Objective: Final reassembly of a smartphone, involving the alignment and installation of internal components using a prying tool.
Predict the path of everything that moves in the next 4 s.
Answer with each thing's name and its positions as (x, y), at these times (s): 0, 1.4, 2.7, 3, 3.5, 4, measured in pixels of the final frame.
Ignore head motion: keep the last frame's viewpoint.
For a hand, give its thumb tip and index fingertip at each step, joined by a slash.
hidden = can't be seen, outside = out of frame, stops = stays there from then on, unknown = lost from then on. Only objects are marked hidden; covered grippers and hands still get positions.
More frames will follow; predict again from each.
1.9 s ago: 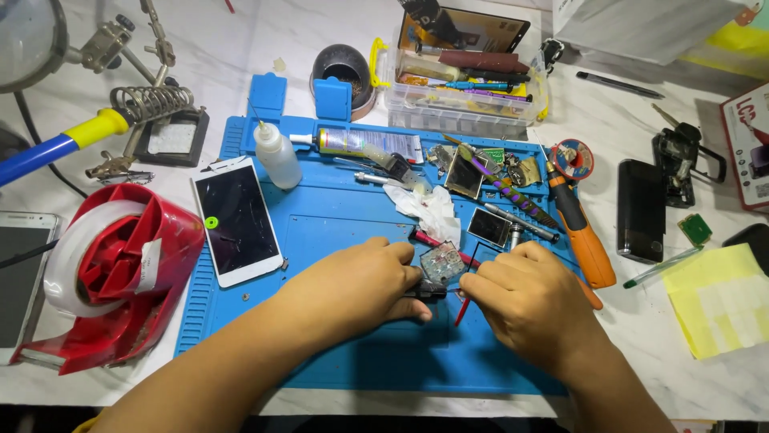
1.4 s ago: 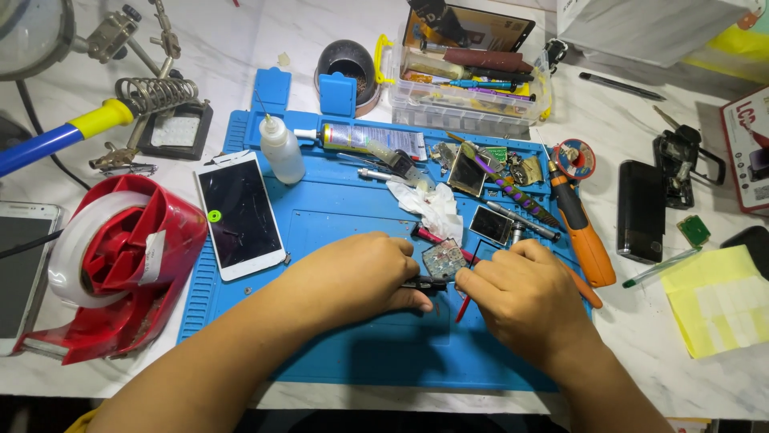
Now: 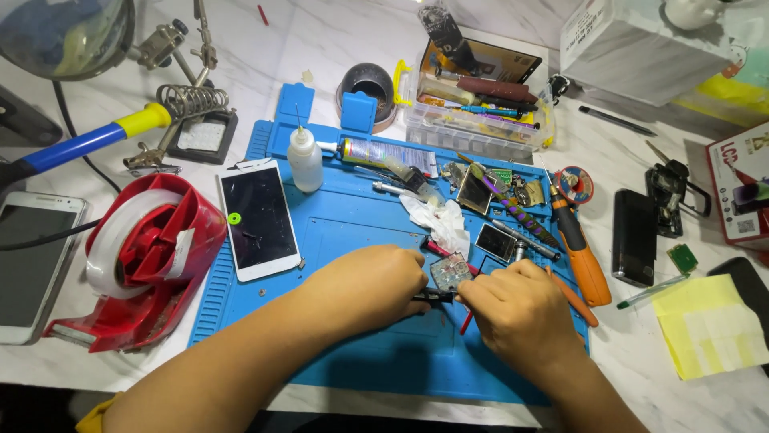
black phone body: (433, 295) (429, 305) (462, 294) (455, 294) (433, 328) (451, 307)
flat metal prying tool: hidden hidden (490, 287) (487, 279) (505, 272) (523, 265)
left hand: (427, 312)/(407, 297) (425, 314)/(403, 306) (457, 281)/(429, 294) (457, 272)/(428, 294) (461, 294)/(414, 298) (469, 263)/(485, 300)
right hand: (465, 285)/(473, 300) (446, 305)/(467, 327) (498, 291)/(495, 293) (495, 286)/(486, 288) (491, 304)/(491, 331) (518, 266)/(504, 275)

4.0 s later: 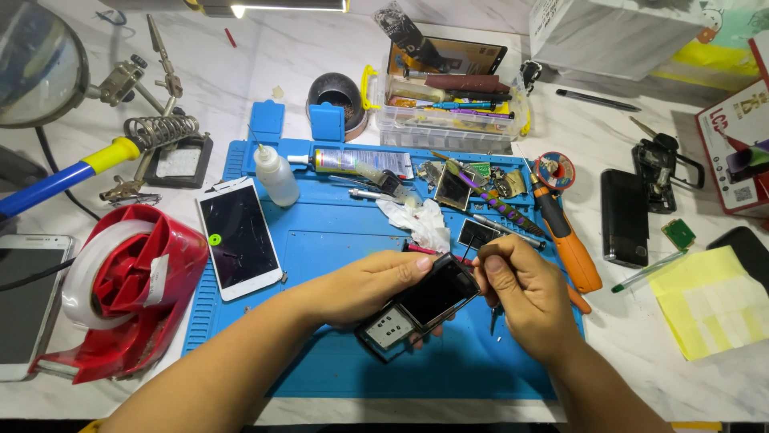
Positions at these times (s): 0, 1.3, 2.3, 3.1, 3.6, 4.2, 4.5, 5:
black phone body: (418, 308) (423, 266) (420, 268) (423, 274) (424, 291) (420, 273) (418, 271) (427, 307)
flat metal prying tool: (493, 259) (463, 268) (459, 278) (459, 287) (458, 308) (450, 292) (453, 291) (471, 307)
left hand: (430, 262)/(455, 297) (443, 287)/(424, 255) (425, 271)/(422, 259) (445, 290)/(428, 269) (433, 321)/(434, 287) (430, 294)/(429, 263) (442, 294)/(435, 251) (442, 316)/(450, 264)
right hand: (488, 260)/(476, 270) (464, 278)/(452, 301) (464, 289)/(453, 279) (463, 293)/(453, 290) (461, 308)/(453, 309) (458, 303)/(450, 297) (459, 302)/(451, 301) (433, 325)/(473, 327)

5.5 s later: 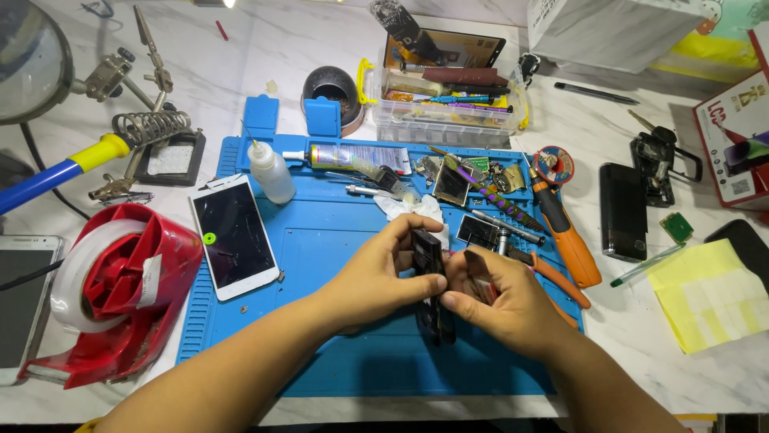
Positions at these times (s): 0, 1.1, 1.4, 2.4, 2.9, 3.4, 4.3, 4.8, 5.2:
black phone body: (431, 286) (415, 256) (415, 253) (416, 265) (428, 295) (441, 282) (442, 299) (383, 211) (385, 212)
flat metal prying tool: (479, 274) (456, 261) (451, 264) (473, 247) (470, 289) (487, 278) (474, 287) (516, 191) (450, 238)
left hand: (442, 282)/(442, 232) (437, 265)/(431, 242) (435, 264)/(436, 242) (420, 258)/(416, 235) (438, 294)/(435, 195) (455, 289)/(443, 242) (440, 306)/(451, 275) (383, 196)/(374, 161) (388, 202)/(377, 165)
right hand: (443, 298)/(446, 288) (474, 281)/(465, 256) (470, 286)/(465, 261) (478, 267)/(476, 258) (441, 299)/(443, 292) (457, 290)/(463, 283) (442, 327)/(429, 287) (512, 228)/(510, 179) (509, 227)/(507, 214)

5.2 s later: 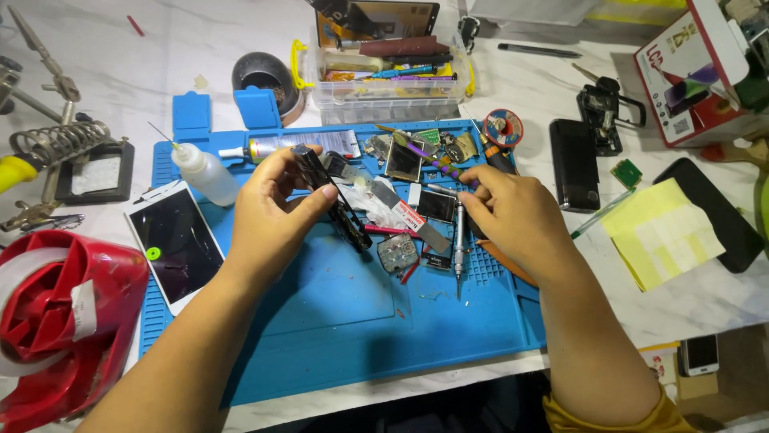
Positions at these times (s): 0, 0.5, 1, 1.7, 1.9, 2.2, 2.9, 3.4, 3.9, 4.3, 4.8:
black phone body: (333, 198) (336, 199) (335, 197) (329, 195) (327, 192) (304, 178) (256, 164) (322, 209) (323, 218) (327, 221) (328, 215)
slim silver metal tool: (445, 190) (445, 190) (452, 187) (443, 185) (432, 203) stops
left hand: (333, 188)/(318, 151) (340, 196)/(320, 152) (346, 199)/(322, 148) (338, 191)/(314, 143) (336, 190)/(310, 143) (317, 174)/(280, 130) (284, 162)/(227, 119) (340, 200)/(313, 180) (341, 216)/(315, 187) (345, 223)/(320, 189) (346, 224)/(319, 188)
right hand: (462, 195)/(460, 183) (471, 185)/(462, 179) (479, 198)/(472, 186) (478, 178)/(470, 166) (499, 159)/(489, 153) (468, 186)/(460, 179) (464, 202)/(462, 198) (421, 212)/(421, 197) (436, 208)/(434, 198) (439, 210)/(436, 201) (474, 178)/(462, 166)

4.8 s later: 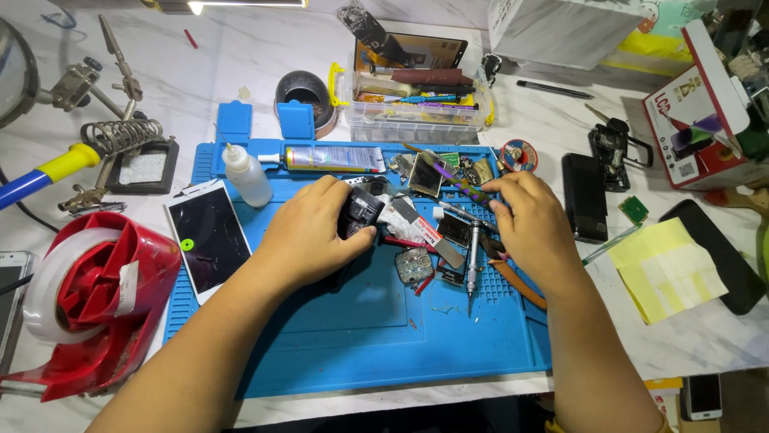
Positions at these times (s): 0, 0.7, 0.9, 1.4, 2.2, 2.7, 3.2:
black phone body: (356, 224) (350, 205) (349, 208) (312, 174) (257, 183) (274, 193) (292, 199)
silver precision screwdriver: (472, 262) (472, 262) (472, 262) (472, 262) (472, 262) (487, 227) (499, 235)
left hand: (372, 233)/(349, 198) (368, 209)/(344, 177) (354, 187)/(341, 170) (296, 151)/(313, 137) (219, 152)/(272, 122) (241, 163)/(287, 128) (270, 184)/(301, 138)
right hand: (493, 201)/(482, 190) (510, 203)/(519, 184) (511, 202)/(519, 181) (503, 222)/(497, 211) (470, 235)/(463, 227) (487, 202)/(498, 179) (505, 192)/(486, 177)

